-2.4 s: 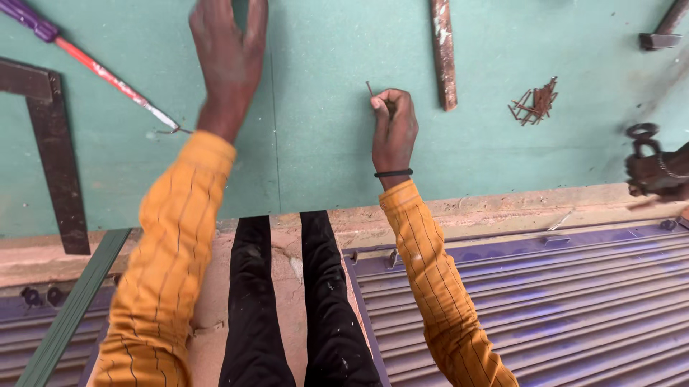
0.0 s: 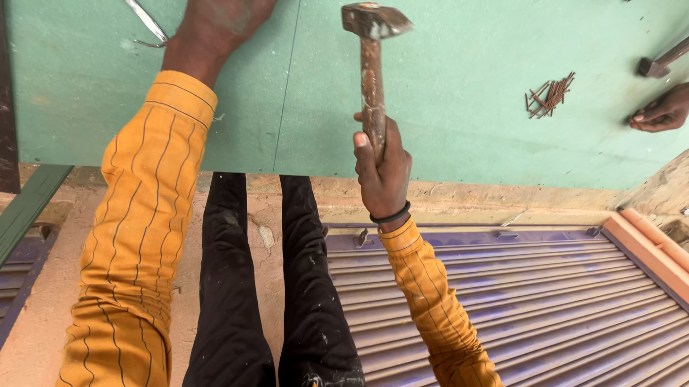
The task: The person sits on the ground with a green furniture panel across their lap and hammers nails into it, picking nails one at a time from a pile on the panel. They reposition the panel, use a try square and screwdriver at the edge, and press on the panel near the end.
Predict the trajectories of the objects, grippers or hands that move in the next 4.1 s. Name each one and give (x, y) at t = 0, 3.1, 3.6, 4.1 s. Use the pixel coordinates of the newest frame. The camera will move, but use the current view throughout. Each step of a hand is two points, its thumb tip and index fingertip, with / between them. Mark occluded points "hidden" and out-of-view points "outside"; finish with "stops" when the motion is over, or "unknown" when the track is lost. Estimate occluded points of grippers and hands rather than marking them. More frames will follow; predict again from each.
hammer with wooden handle: (371, 73) (477, 67) (484, 215) (373, 61)
right hand: (362, 133)/(362, 113) (391, 125)/(395, 109) (391, 155)/(401, 131) (367, 120)/(375, 110)

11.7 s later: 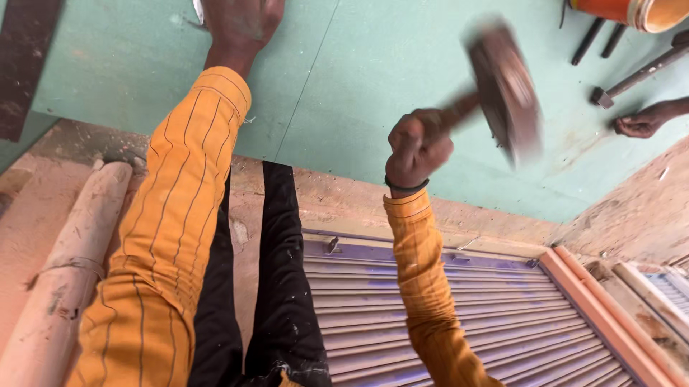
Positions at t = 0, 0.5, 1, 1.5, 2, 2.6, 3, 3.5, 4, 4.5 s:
hammer with wooden handle: (466, 106) (441, 115) (405, 76) (410, 86) (410, 86) (410, 86) (410, 86) (410, 86) (410, 86) (413, 68)
small rusty nail: hidden hidden hidden hidden hidden (324, 150) (263, 109) (250, 80) (274, 76) (294, 106)
right hand: (399, 114)/(394, 119) (379, 114)/(385, 107) (390, 112)/(384, 127) (481, 143)/(478, 144) (490, 135)/(499, 133) (405, 124)/(424, 113) (424, 116)/(443, 101) (426, 109)/(442, 96) (421, 98)/(434, 83) (400, 93)/(423, 69)

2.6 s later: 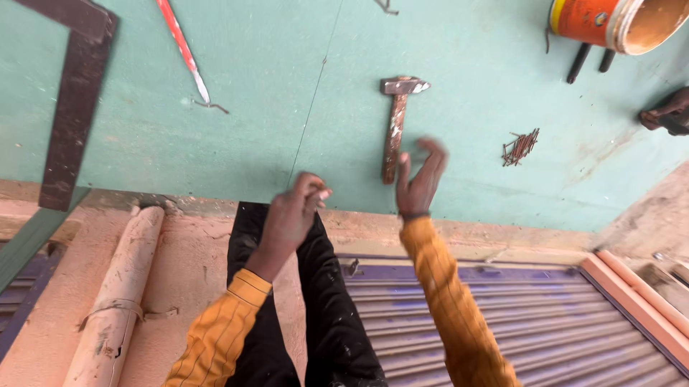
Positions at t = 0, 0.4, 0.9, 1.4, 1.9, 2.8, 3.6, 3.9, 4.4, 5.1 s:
hammer with wooden handle: (396, 123) (396, 123) (396, 123) (396, 123) (399, 106) (386, 177) (375, 186) (341, 212) (329, 210) (327, 210)
small rusty nail: (321, 190) (260, 162) (246, 139) (267, 133) (290, 154) (294, 147) (292, 150) (290, 152) (289, 159) (288, 166)
left hand: (322, 193)/(319, 186) (264, 161)/(255, 155) (250, 144)/(239, 136) (272, 141)/(267, 137) (294, 158)/(287, 153) (298, 152)/(289, 146) (295, 155)/(290, 150) (294, 156)/(288, 152) (294, 165)/(288, 158) (291, 172)/(287, 165)
right hand: (398, 157)/(416, 145) (416, 146)/(435, 130) (418, 140)/(432, 126) (410, 133)/(422, 116) (391, 127)/(410, 104) (391, 188)/(377, 181) (379, 196)/(369, 188) (350, 230)/(352, 210) (338, 227)/(342, 207) (335, 226)/(343, 207)

